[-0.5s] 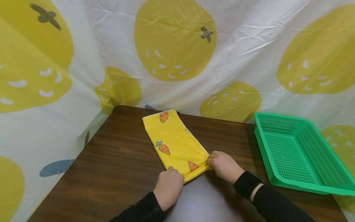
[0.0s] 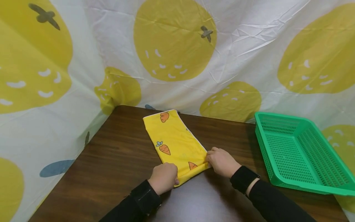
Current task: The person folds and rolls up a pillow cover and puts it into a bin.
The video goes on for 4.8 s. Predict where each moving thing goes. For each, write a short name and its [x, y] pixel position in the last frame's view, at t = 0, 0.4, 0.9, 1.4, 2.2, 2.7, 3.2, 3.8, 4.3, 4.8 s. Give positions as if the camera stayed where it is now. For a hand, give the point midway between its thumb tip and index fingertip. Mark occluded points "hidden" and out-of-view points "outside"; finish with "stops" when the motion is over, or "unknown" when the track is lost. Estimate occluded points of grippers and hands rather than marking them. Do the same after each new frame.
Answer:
yellow carrot-print pillow cover: [176, 146] [177, 146] [177, 146] [177, 144] [177, 144] [177, 144] [177, 143] [178, 144] [182, 148] [183, 149]
left hand: [173, 177] [172, 176] [172, 173] [183, 177] [183, 173] [183, 173] [182, 171] [179, 171] [179, 178] [178, 177]

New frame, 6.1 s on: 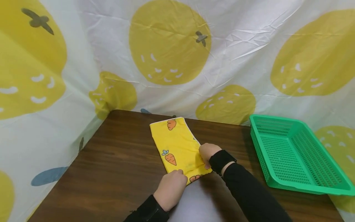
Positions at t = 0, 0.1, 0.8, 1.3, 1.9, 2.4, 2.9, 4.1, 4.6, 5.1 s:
right hand: [203, 159] [202, 159] [202, 158] [203, 158] [202, 161] [202, 169] [203, 166] [202, 160] stops

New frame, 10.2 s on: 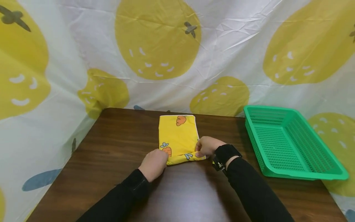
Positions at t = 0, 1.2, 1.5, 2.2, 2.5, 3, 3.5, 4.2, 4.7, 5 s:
left hand: [164, 158] [162, 148] [164, 153] [162, 150] [162, 147] [159, 146] [160, 147] [162, 146] [165, 150] [164, 149]

